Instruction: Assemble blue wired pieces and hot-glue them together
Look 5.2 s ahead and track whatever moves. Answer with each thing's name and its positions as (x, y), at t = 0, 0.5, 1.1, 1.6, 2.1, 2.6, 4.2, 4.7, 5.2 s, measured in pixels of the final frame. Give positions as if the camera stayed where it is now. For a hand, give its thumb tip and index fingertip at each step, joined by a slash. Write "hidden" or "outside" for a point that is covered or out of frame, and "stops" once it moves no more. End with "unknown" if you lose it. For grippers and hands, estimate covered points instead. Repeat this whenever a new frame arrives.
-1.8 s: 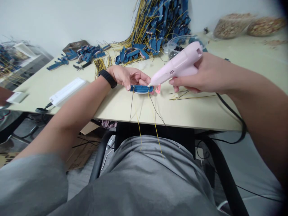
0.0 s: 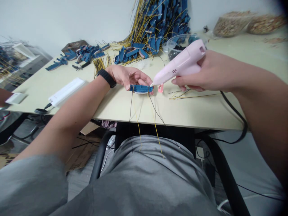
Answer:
pink hot glue gun: (182, 62) (181, 61) (179, 62) (180, 62) (182, 61) (183, 60) hidden (175, 46) (250, 54)
right hand: (168, 87)/(178, 83) (167, 87)/(177, 83) (171, 87)/(176, 83) (173, 86)/(178, 84) (174, 83)/(181, 84) (173, 86)/(183, 86) unknown

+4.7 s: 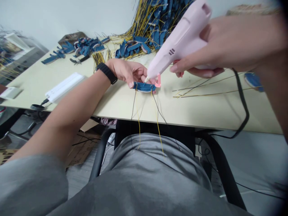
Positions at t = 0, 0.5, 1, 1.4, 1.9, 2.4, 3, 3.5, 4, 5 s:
pink hot glue gun: (184, 39) (264, 50) outside outside stops
blue piece with wires: hidden (236, 61) (236, 61) (236, 61) (236, 61) (232, 63) outside outside hidden outside
left hand: (134, 91)/(151, 84) (128, 90)/(153, 89) (132, 92)/(151, 87) (130, 93)/(149, 88) (128, 93)/(150, 88) (129, 93)/(150, 88) (130, 93)/(150, 88) (129, 92)/(151, 89) (124, 93)/(153, 90) (123, 92)/(153, 87)

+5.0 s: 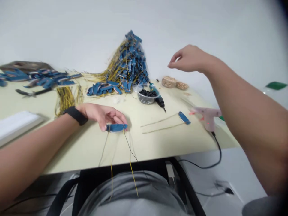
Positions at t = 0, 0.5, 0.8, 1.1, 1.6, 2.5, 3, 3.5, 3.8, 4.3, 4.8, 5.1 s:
blue piece with wires: (117, 127) (112, 126) (113, 126) (114, 127) (115, 127) (117, 128) (117, 128) (117, 129) (116, 129) (108, 108) (139, 80) (162, 103)
blue piece with wires: (184, 118) (184, 118) (184, 118) (182, 117) (179, 115) (173, 105) stops
left hand: (95, 136)/(126, 127) (101, 134)/(120, 124) (100, 134)/(121, 124) (101, 135)/(122, 125) (106, 134)/(123, 125) (102, 136)/(125, 125) (100, 136)/(124, 125) (109, 137)/(129, 122) (107, 139)/(131, 124) (118, 94)/(119, 98) (93, 62)/(102, 80) (89, 62)/(100, 82)
right hand: (168, 68)/(170, 69) (192, 127)/(182, 111) (188, 127)/(177, 110) (186, 126)/(175, 112) (181, 123)/(172, 110) (175, 109)/(169, 97) (149, 105)/(150, 103) (119, 129)/(119, 129) (122, 121)/(120, 128) (119, 103)/(112, 101) (136, 76)/(145, 76) (162, 98)/(166, 100)

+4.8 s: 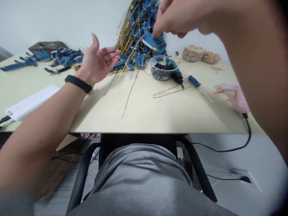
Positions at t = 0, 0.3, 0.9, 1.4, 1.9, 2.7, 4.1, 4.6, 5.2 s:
blue piece with wires: (153, 42) (180, 73) (203, 95) (205, 94) stops
left hand: (100, 23)/(112, 51) (96, 24)/(110, 53) (99, 32)/(113, 60) (102, 33)/(114, 61) (110, 40)/(111, 58) (117, 69)/(116, 69) unknown
right hand: (150, 39)/(161, 38) (181, 69)/(186, 71) (206, 96)/(209, 96) (201, 93)/(210, 93) (220, 73)/(216, 76) (157, 80)/(160, 83) (154, 82)/(157, 86) (153, 83)/(157, 86) (151, 84)/(155, 87)

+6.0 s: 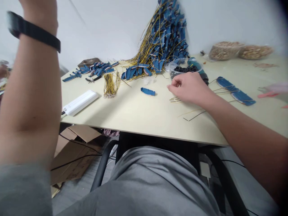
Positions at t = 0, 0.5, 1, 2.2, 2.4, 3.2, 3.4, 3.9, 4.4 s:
thin yellow and black wire: (112, 83) (118, 100) (120, 107) (147, 86) (125, 100) (142, 91) stops
right hand: (169, 89)/(174, 92) (152, 89)/(153, 90) (150, 90)/(148, 90) (154, 86)/(152, 87) (154, 85)/(152, 87) (152, 88)/(150, 89) (150, 89)/(149, 89) (153, 90)/(151, 92) (154, 91)/(150, 92)

